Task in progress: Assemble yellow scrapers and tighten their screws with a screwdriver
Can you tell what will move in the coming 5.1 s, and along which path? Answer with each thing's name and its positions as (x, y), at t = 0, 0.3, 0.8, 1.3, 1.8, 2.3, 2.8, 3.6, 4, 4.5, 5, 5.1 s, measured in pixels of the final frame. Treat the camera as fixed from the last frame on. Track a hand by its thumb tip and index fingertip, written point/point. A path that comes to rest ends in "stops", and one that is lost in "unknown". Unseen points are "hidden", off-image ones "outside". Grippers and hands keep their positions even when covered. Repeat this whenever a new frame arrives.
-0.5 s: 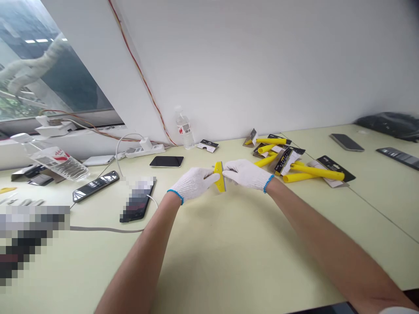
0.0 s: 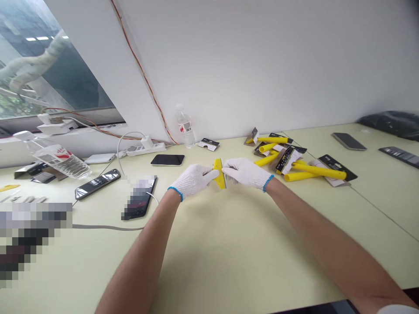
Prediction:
yellow scraper: (218, 174) (217, 172) (213, 167) (189, 162) (193, 161) (194, 161) (193, 163) (193, 163) (194, 165) (214, 179) stops
left hand: (217, 173)/(207, 184) (217, 171)/(206, 184) (214, 164)/(203, 179) (188, 157)/(183, 173) (193, 162)/(188, 174) (194, 161)/(189, 174) (193, 161)/(188, 174) (193, 162)/(187, 175) (194, 164)/(188, 176) (213, 174)/(206, 183) (215, 174)/(210, 183) (215, 174)/(210, 183)
right hand: (223, 168)/(229, 182) (221, 174)/(226, 185) (215, 170)/(224, 178) (200, 187)/(199, 184) (203, 193)/(204, 194) (202, 192)/(202, 189) (204, 195)/(205, 195) (207, 194)/(205, 196) (214, 187)/(214, 189) (218, 169)/(218, 172) (218, 167)/(220, 163) (218, 167)/(220, 162)

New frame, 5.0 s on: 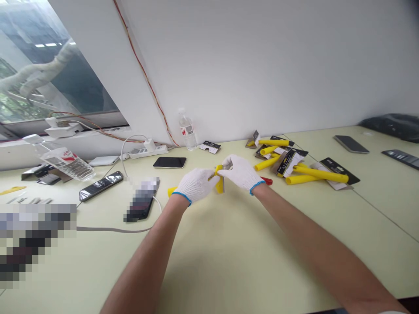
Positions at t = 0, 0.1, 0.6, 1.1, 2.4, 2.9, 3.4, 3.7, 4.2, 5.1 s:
yellow scraper: (218, 181) (218, 182) (219, 181) (217, 178) (219, 175) (187, 155) (170, 159) (170, 159) (203, 166) (210, 168)
left hand: (217, 177)/(211, 185) (217, 176)/(212, 185) (217, 176)/(210, 186) (217, 174)/(212, 182) (214, 176)/(220, 165) (193, 159)/(191, 164) (183, 158)/(177, 160) (182, 159)/(177, 162) (211, 172)/(207, 174) (219, 174)/(214, 180)
right hand: (219, 169)/(222, 165) (219, 169)/(221, 165) (219, 171)/(218, 174) (220, 171)/(222, 181) unknown

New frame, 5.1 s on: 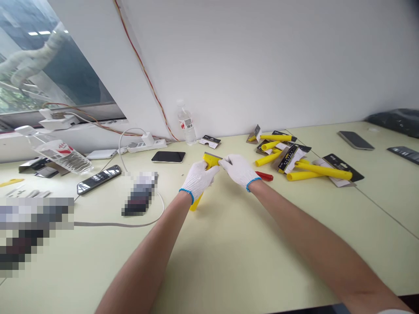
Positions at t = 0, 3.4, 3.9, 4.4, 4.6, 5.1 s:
yellow scraper: (209, 163) hidden hidden (196, 158) stops
red-handled screwdriver: (261, 174) (244, 175) (246, 179) (246, 181) (242, 180) (244, 183)
right hand: (220, 161)/(227, 169) (243, 176)/(249, 182) (241, 182)/(252, 188) (242, 175)/(246, 190) (239, 182)/(247, 188) (239, 180)/(245, 191)

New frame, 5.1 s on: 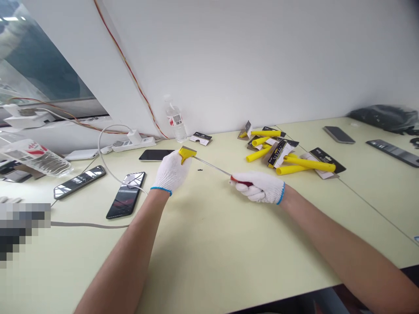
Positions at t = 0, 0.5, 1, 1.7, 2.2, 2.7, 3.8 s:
red-handled screwdriver: (234, 179) (231, 180) (232, 175) (228, 180) (235, 177) (235, 171) (236, 169)
left hand: (189, 159)/(186, 163) (189, 160)/(185, 164) (188, 159)/(184, 164) (189, 160)/(184, 164) (190, 159)/(187, 163) (195, 156)/(188, 156) (195, 148)/(191, 149)
right hand: (230, 177)/(236, 187) (227, 184)/(227, 178) (314, 124)/(321, 148) (224, 180)/(232, 192) (230, 176)/(237, 186) (233, 174)/(238, 181) (236, 171)/(241, 176)

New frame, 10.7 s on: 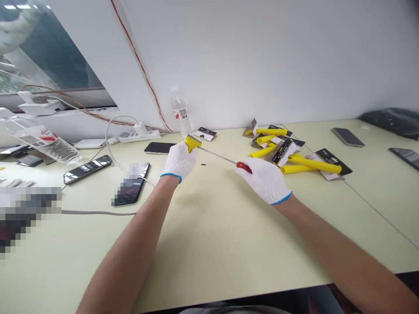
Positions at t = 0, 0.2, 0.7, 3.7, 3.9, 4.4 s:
yellow scraper: (191, 144) (191, 145) (192, 148) (180, 144) (196, 151) (200, 152)
red-handled screwdriver: (239, 164) (238, 166) (238, 168) (253, 172) stops
left hand: (195, 149)/(191, 155) (195, 150)/(191, 156) (195, 153)/(191, 157) (185, 149)/(173, 129) (199, 158)/(193, 134) (202, 161)/(201, 137)
right hand: (238, 167)/(245, 171) (236, 169)/(243, 173) (235, 169)/(245, 180) (201, 156)/(202, 158) (204, 156)/(206, 158) (204, 159)/(209, 160)

